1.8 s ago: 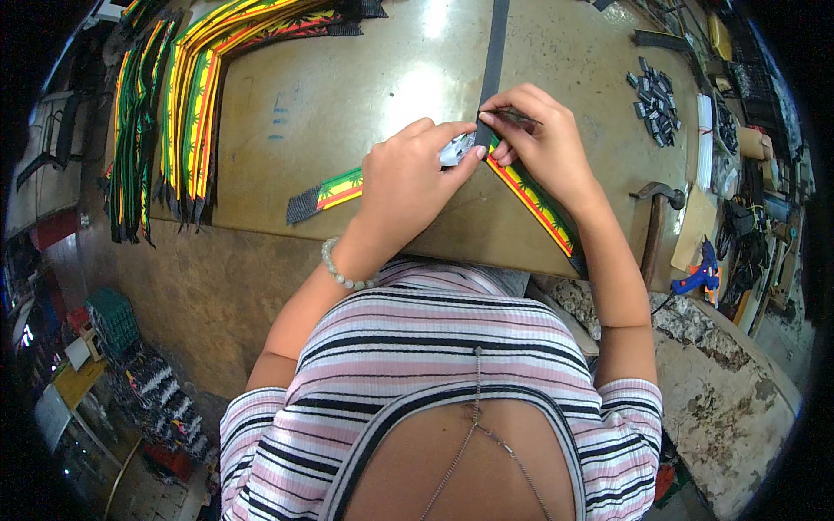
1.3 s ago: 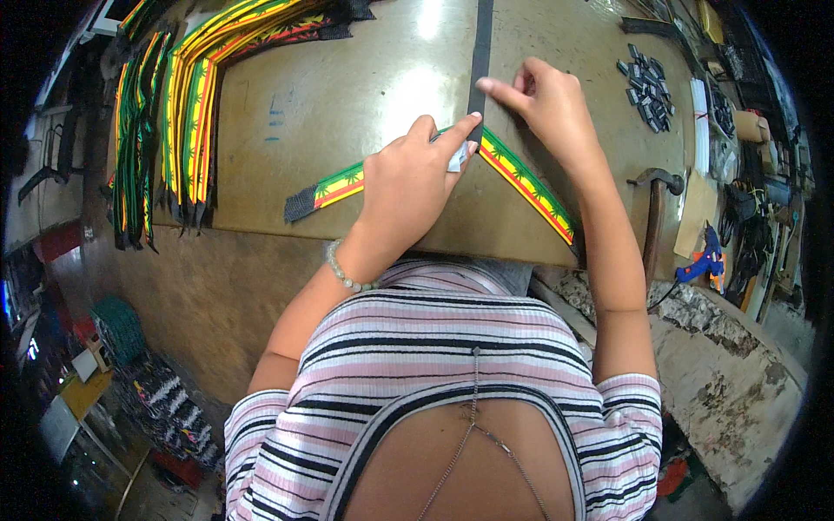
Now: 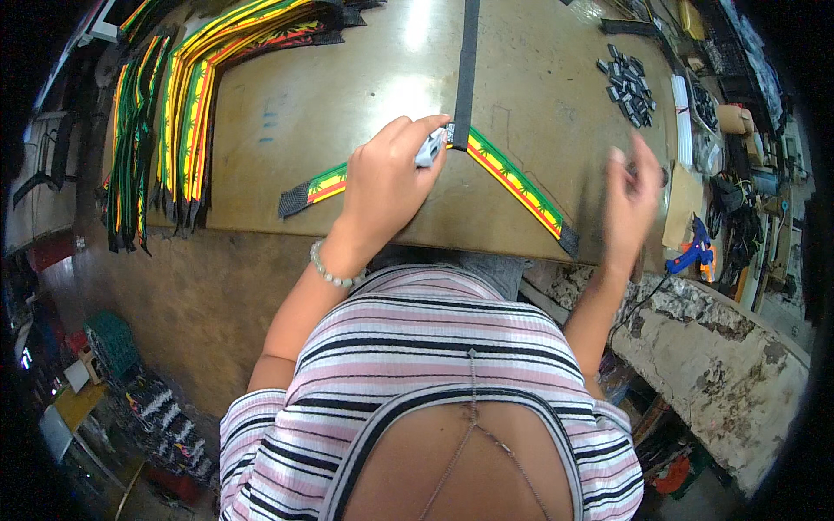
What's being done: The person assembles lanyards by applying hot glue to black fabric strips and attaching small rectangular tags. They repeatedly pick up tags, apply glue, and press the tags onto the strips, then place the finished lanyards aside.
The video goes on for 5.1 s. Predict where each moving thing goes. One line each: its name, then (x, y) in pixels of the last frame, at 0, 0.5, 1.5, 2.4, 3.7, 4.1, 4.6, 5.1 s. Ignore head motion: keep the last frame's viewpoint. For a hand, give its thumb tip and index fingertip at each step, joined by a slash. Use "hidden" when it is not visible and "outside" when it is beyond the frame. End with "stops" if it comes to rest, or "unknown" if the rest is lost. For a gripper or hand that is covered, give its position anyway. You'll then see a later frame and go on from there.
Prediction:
rasta V-shaped strap with attached black strip: (464, 138) (451, 139) (499, 94) (469, 150) stops
bunch of white labels: (431, 146) (416, 159) (415, 142) (429, 143) (443, 150) (437, 170) stops
wooden-handled hammer: (648, 208) (491, 151) (629, 171) stops
blue hot glue gun: (695, 250) (695, 250) (695, 250) (695, 250) (701, 248) (702, 203) (544, 144) (536, 152)
left hand: (439, 143)/(442, 122) (422, 156)/(423, 136) (444, 133)/(436, 140) (447, 142)/(426, 133) (448, 152)/(459, 126) (445, 168)/(445, 148) (449, 162)/(453, 145) (448, 163)/(452, 144)
right hand: (609, 162)/(626, 147) (516, 172)/(526, 183) (578, 138)/(558, 125) (490, 139)/(470, 103) (684, 238)/(681, 258) (707, 202)/(701, 197) (546, 149)/(560, 117) (536, 158)/(555, 127)

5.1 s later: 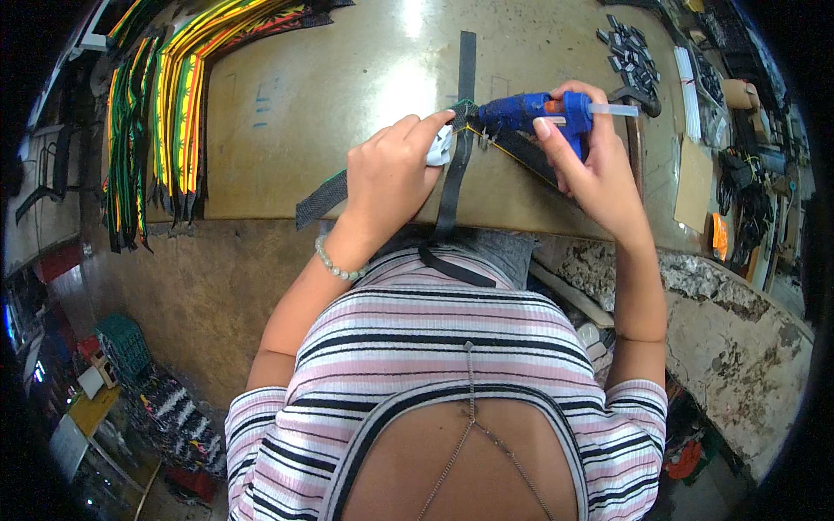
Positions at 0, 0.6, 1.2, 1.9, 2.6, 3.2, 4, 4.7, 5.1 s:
bunch of white labels: (439, 146) (436, 143) (415, 136) (427, 136) (447, 149) (430, 138) (437, 151) stops
single white printed label: hidden hidden (448, 123) (493, 141) (502, 145) (497, 146) (490, 154) (497, 154) (485, 150)
blue hot glue gun: (537, 115) (549, 177) (707, 207) stops
left hand: (448, 137)/(451, 117) (444, 136)/(447, 117) (419, 92)/(437, 56) (469, 151)/(466, 137) (489, 155)/(480, 144) (466, 129)/(472, 150) (479, 160)/(473, 151) (480, 167)/(472, 162) (473, 156)/(456, 155)
right hand: (539, 127)/(557, 96) (573, 181)/(578, 148) (670, 180)/(643, 179) (520, 150)/(524, 142) (510, 160)/(507, 129) (510, 164)/(512, 146) (505, 161)/(493, 146) (506, 164)/(501, 148) (495, 155)/(492, 154)

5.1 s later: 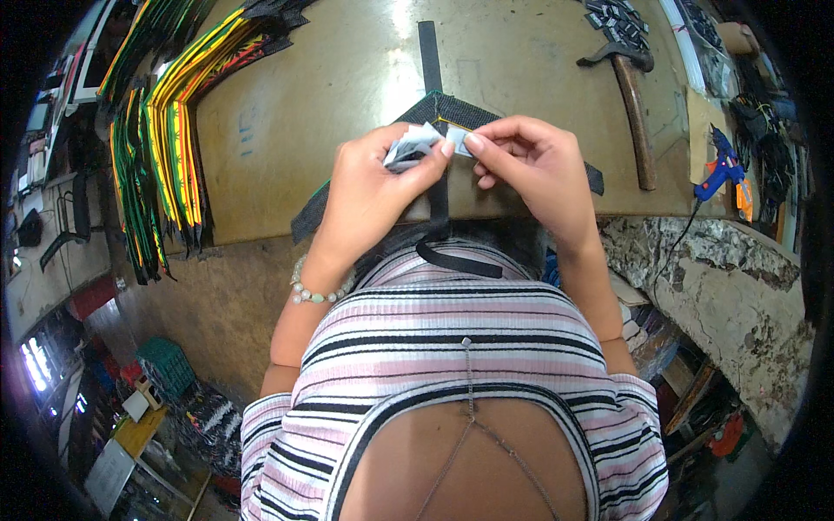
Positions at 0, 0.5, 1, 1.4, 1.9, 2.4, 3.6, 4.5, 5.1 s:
bunch of white labels: (410, 146) (401, 102) (406, 103) (367, 120) (407, 135) (402, 112) (433, 129) (394, 141) (437, 110)
single white printed label: (460, 139) (443, 110) (445, 111) (442, 110) (442, 111) (453, 109) stops
wooden-handled hammer: (632, 104) (632, 104) (632, 104) (632, 104) (632, 104) (632, 104) (632, 104) (483, 129) (607, 90)
left hand: (447, 148)/(433, 149) (433, 105)/(407, 108) (436, 109)/(410, 102) (400, 125)/(386, 115) (424, 137)/(419, 121) (428, 115)/(409, 102) (439, 119)/(443, 91) (404, 131)/(396, 125) (465, 116)/(422, 101)
right hand: (470, 143)/(469, 141) (448, 113)/(470, 120) (448, 111)/(472, 119) (447, 113)/(469, 120) (450, 114)/(469, 119) (455, 122)/(467, 108) (500, 149)/(467, 121) (513, 130)/(527, 126) (609, 120)/(622, 117)

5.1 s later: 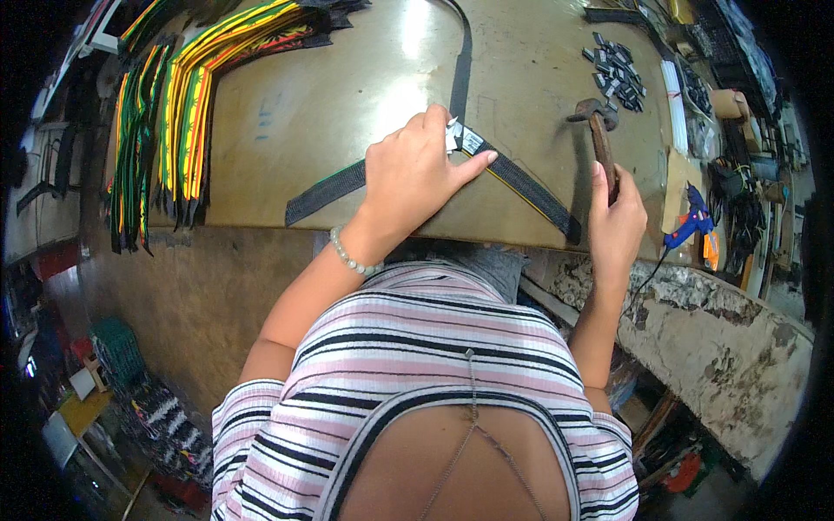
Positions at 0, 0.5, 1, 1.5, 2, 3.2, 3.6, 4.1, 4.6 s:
bunch of white labels: (451, 137) (420, 151) (383, 192) (389, 186) (391, 171) (418, 211) (418, 209) (424, 233) (417, 237)
long black fabric strip: hidden hidden hidden hidden (542, 4) (456, 91) (459, 90) (444, 97) (443, 104)
left hand: (476, 147)/(439, 126) (441, 151)/(439, 120) (386, 196)/(420, 175) (398, 191)/(429, 176) (413, 158)/(433, 163) (435, 210)/(421, 208) (436, 208)/(419, 207) (437, 230)/(436, 205) (436, 241)/(441, 208)
right hand: (598, 169)/(609, 168) (478, 165)/(489, 139) unknown

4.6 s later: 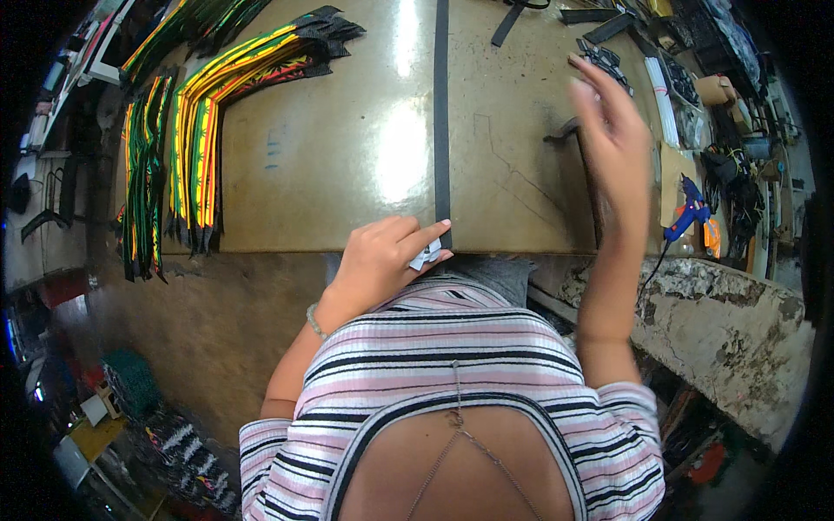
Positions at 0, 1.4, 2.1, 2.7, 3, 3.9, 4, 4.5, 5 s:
bunch of white labels: (426, 253) (432, 257) (434, 259) (436, 259) (435, 256) (141, 112) (135, 87) (403, 110) (418, 135)
blue hot glue gun: (689, 211) (694, 204) (542, 138) (518, 119) (523, 129) (692, 223) stops
long black fabric strip: (440, 124) (451, 142) (453, 134) (453, 132) (453, 126) (452, 119) stops
rasta V-shaped strap: hidden hidden hidden hidden hidden (168, 71) (178, 38) (469, 102) (455, 135)
left hand: (445, 256)/(446, 224) (449, 260)/(452, 223) (450, 258)/(452, 226) (450, 259)/(450, 229) (453, 259)/(452, 225) (164, 84)/(153, 94) (164, 56)/(152, 56) (447, 103)/(430, 97) (440, 136)/(421, 133)
right hand: (585, 103)/(578, 80) (678, 195)/(691, 217) (549, 154)/(559, 130) (516, 129)/(531, 107) (537, 139)/(551, 106) (729, 186)/(716, 182) (748, 158)/(739, 141) (512, 92)/(518, 68) (476, 140)/(476, 127)

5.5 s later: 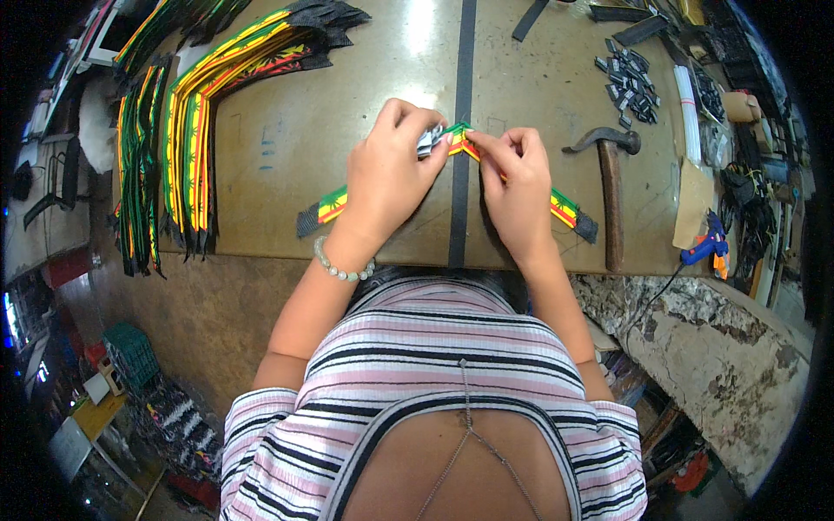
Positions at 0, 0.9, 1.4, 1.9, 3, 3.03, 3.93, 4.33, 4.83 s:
bunch of white labels: (429, 141) (430, 145) (434, 143) (438, 144) (437, 140) (435, 139) (430, 146) (433, 186) (419, 211)
blue hot glue gun: (708, 241) (718, 239) (650, 132) (536, 121) (542, 200) (564, 185) (710, 243) stops
long black fabric strip: (463, 117) (463, 117) (463, 117) (463, 117) (463, 117) (463, 117) (464, 121) (466, 159) (467, 163)
rasta V-shaped strap: (460, 138) (461, 136) (463, 136) (464, 136) (463, 135) (462, 134) (461, 137) (463, 177) (460, 177)
small black folded tag: hidden hidden hidden hidden hidden hidden (628, 121) (485, 193) (470, 179)
left hand: (445, 140)/(436, 126) (443, 146)/(451, 127) (449, 143)/(443, 129) (449, 146)/(447, 128) (450, 140)/(446, 127) (450, 140)/(446, 127) (440, 145)/(440, 132) (439, 187)/(442, 169) (445, 206)/(446, 185)
right hand: (482, 156)/(477, 134) (696, 217)/(695, 232) (651, 151)/(656, 143) (529, 128)/(548, 111) (554, 192)/(564, 170) (595, 184)/(598, 169) (627, 120)/(633, 116) (501, 190)/(504, 177) (474, 182)/(482, 174)

